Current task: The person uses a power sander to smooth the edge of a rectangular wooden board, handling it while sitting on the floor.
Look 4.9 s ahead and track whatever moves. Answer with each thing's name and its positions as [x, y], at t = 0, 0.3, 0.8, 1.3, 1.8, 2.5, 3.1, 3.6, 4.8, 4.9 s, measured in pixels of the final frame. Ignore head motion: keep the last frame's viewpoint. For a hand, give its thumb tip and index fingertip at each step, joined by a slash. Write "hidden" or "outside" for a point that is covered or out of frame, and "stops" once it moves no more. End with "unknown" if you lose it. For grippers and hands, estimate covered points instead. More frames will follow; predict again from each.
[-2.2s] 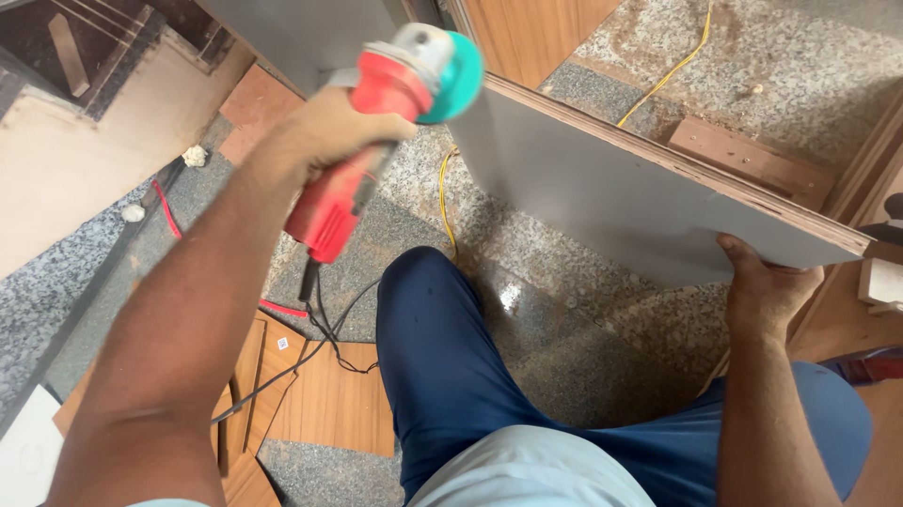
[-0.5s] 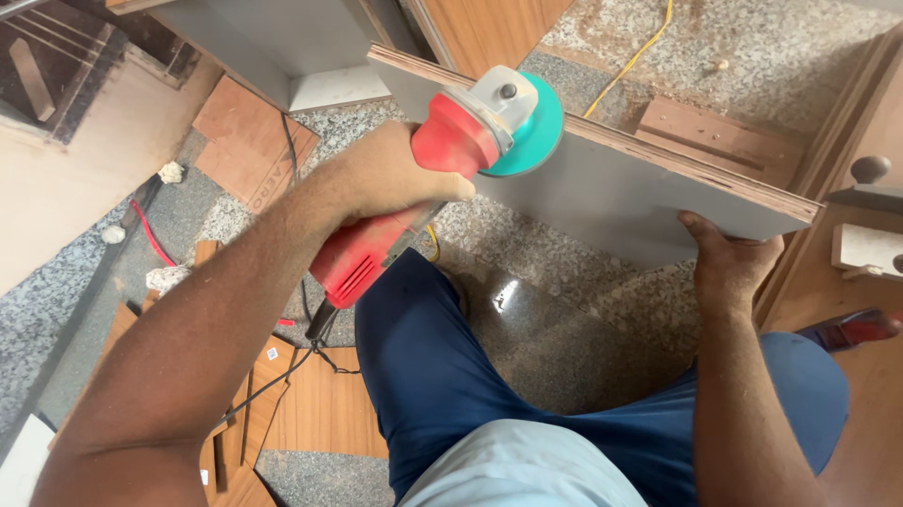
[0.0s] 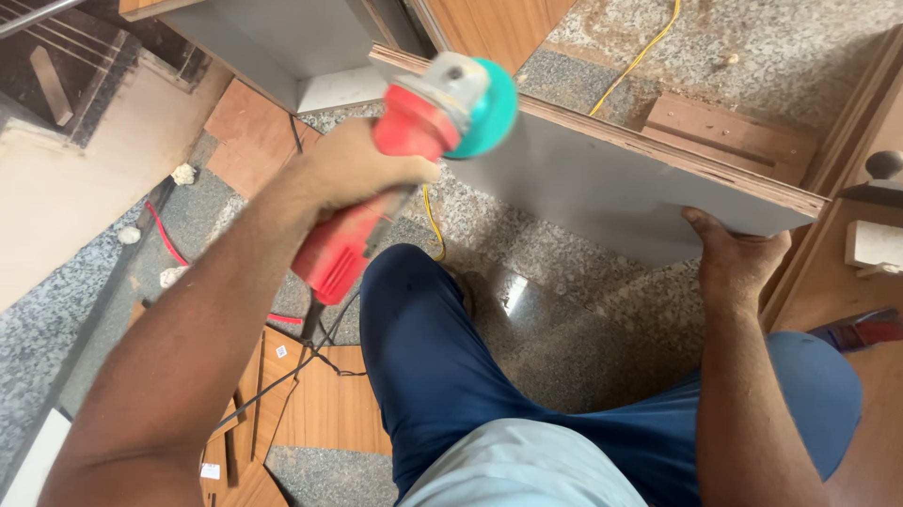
red power sander with teal disc: [395, 166] [457, 182] [327, 136] [344, 142] [428, 168] [319, 128] [320, 131] [379, 147] [332, 132] [320, 129]
left hand: [430, 175]/[417, 165] [482, 209]/[471, 168] [359, 132]/[347, 127] [377, 145]/[367, 135] [453, 194]/[441, 165] [351, 123]/[342, 112] [352, 127]/[344, 126] [409, 155]/[397, 143] [363, 128]/[354, 121] [350, 120]/[343, 110]

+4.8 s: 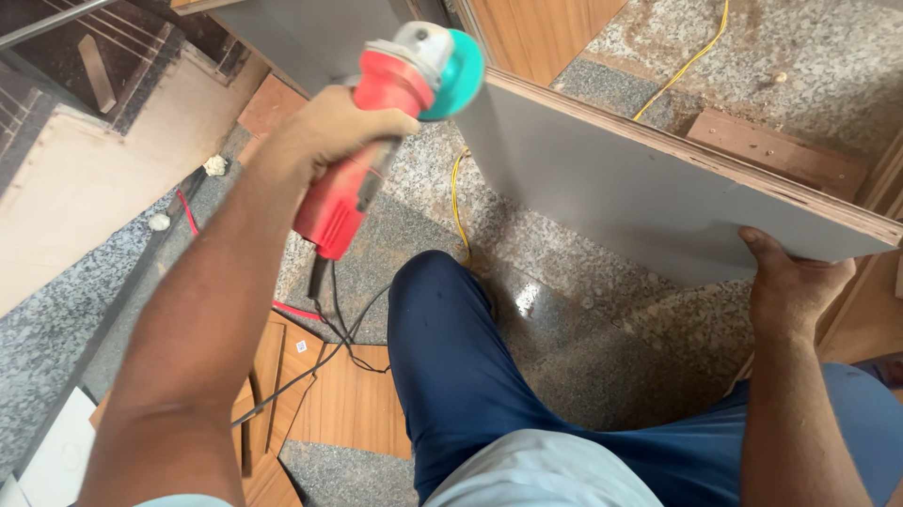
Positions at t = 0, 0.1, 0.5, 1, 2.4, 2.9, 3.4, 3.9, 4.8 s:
red power sander with teal disc: [378, 131] [366, 127] [370, 130] [370, 129] [355, 118] [352, 116] [342, 111] [375, 128] [392, 137]
left hand: [410, 128]/[399, 120] [398, 120]/[389, 109] [403, 127]/[388, 118] [404, 123]/[392, 117] [380, 112]/[368, 98] [374, 109]/[365, 105] [368, 102]/[358, 99] [399, 126]/[389, 114] [424, 136]/[413, 122]

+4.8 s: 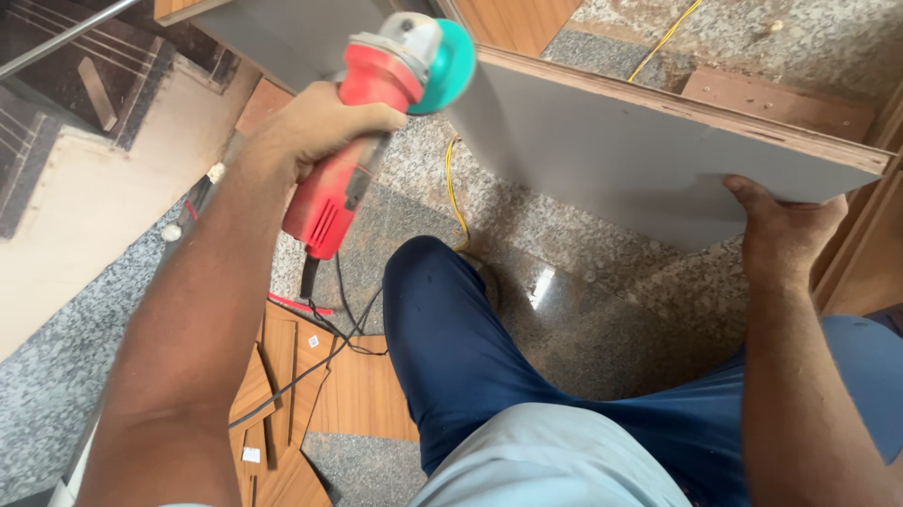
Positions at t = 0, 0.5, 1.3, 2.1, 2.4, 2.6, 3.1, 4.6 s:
red power sander with teal disc: [365, 127] [371, 122] [392, 130] [366, 117] [348, 118] [380, 133] [476, 154] [531, 177]
grey laminated plywood board: [632, 144] [623, 149] [619, 152] [621, 147] [621, 147] [619, 150] [609, 155] [609, 151]
left hand: [395, 123]/[388, 111] [405, 118]/[394, 114] [424, 124]/[414, 114] [393, 111]/[381, 109] [373, 107]/[360, 106] [411, 130]/[398, 122] [506, 172]/[491, 146] [567, 202]/[547, 163]

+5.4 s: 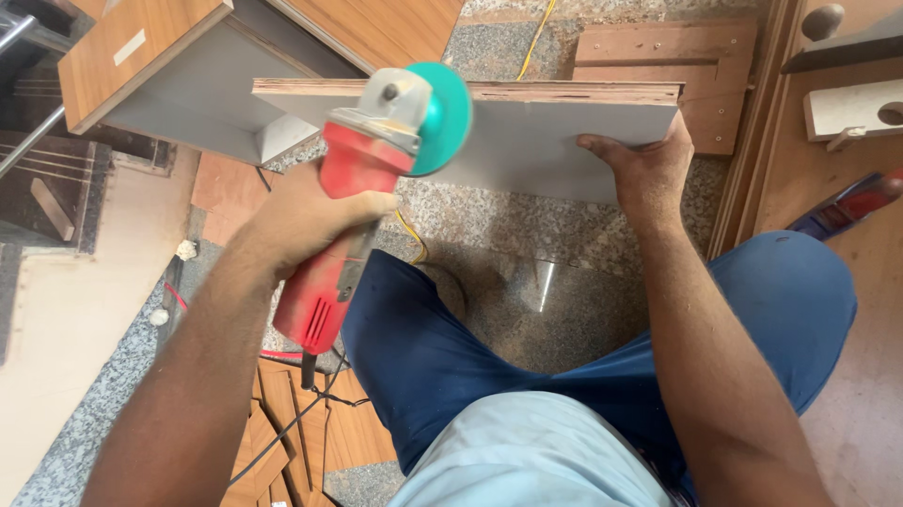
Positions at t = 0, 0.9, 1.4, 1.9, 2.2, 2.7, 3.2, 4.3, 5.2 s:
red power sander with teal disc: [360, 197] [480, 174] [370, 178] [264, 174] [225, 174] [209, 174] [213, 177] [211, 179] [270, 180]
grey laminated plywood board: [487, 134] [468, 128] [505, 138] [508, 128] [513, 126] [514, 122] [513, 123] [508, 124] [491, 136]
left hand: [387, 202]/[372, 189] [511, 207]/[499, 165] [397, 194]/[389, 160] [287, 172]/[288, 161] [244, 164]/[244, 158] [225, 163]/[225, 159] [229, 167]/[228, 156] [229, 160]/[230, 163] [295, 169]/[299, 158]
right hand: [583, 135]/[621, 109] [590, 134]/[619, 106] [597, 132]/[621, 105] [606, 134]/[624, 112] [608, 130]/[628, 110] [613, 130]/[632, 110] [612, 130]/[630, 110] [611, 137]/[627, 116] [589, 134]/[617, 110]

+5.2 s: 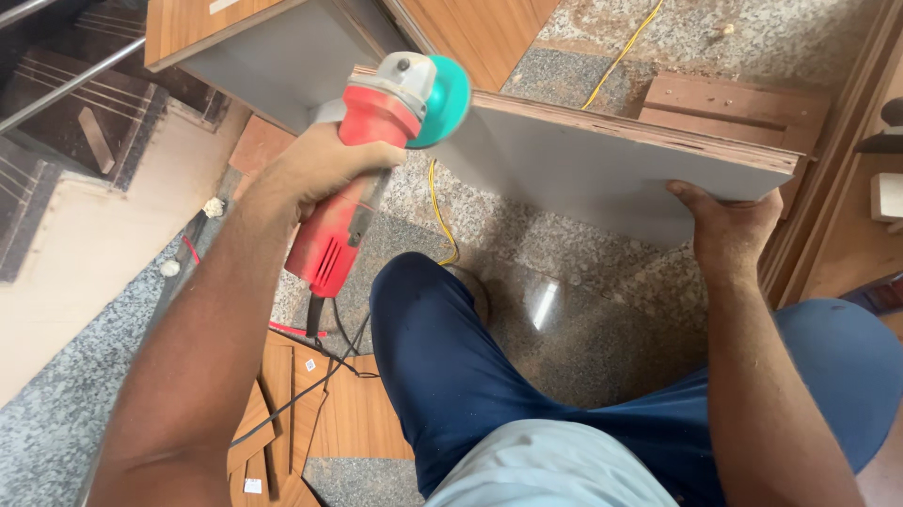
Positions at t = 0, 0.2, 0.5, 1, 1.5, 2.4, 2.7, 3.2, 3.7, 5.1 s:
red power sander with teal disc: [367, 162] [412, 174] [404, 170] [483, 196] [372, 159] [258, 254] [201, 284] [189, 318] [201, 328] [278, 232]
grey laminated plywood board: [571, 162] [570, 163] [566, 163] [576, 174] [579, 168] [591, 143] [552, 89] [561, 110] [558, 170] [566, 185]
left hand: [399, 156]/[393, 146] [440, 182]/[429, 169] [434, 170]/[423, 159] [513, 214]/[510, 167] [400, 159]/[393, 143] [257, 241]/[265, 231] [200, 282]/[214, 272] [185, 314]/[194, 299] [202, 326]/[209, 310] [298, 251]/[290, 221]
right hand: [673, 179]/[705, 162] [669, 179]/[701, 161] [666, 182]/[696, 164] [670, 187]/[697, 167] [676, 186]/[706, 164] [681, 204]/[708, 186] [644, 91]/[676, 71] [604, 66]/[669, 63] [471, 137]/[508, 103] [671, 217]/[705, 201]

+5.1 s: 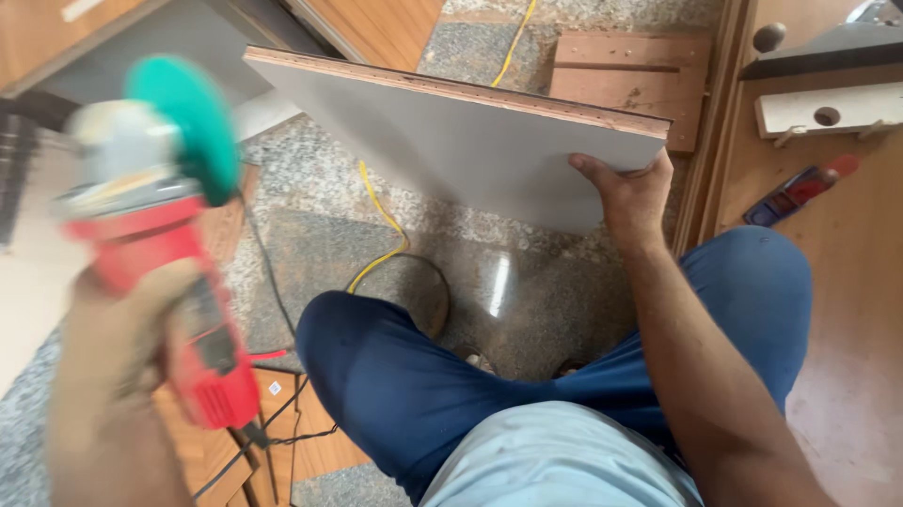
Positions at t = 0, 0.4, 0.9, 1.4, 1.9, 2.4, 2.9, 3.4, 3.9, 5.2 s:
red power sander with teal disc: [162, 253] [406, 236] [477, 222] [455, 219] [472, 216] [479, 206] [478, 205] [427, 191] [351, 184] [335, 194]
grey laminated plywood board: [473, 145] [451, 140] [427, 142] [432, 139] [429, 142] [428, 142] [428, 144] [435, 143] [445, 149] [443, 149]
left hand: [188, 269]/[177, 239] [439, 270]/[412, 218] [521, 248]/[494, 187] [496, 239]/[465, 200] [516, 232]/[489, 175] [524, 228]/[496, 175] [514, 232]/[487, 185] [468, 208]/[443, 168] [387, 175]/[369, 153] [373, 183]/[355, 172]
right hand: [577, 157]/[606, 135] [553, 166]/[573, 145] [548, 167]/[566, 140] [547, 176]/[561, 144] [544, 175]/[564, 144] [539, 174]/[564, 149] stops

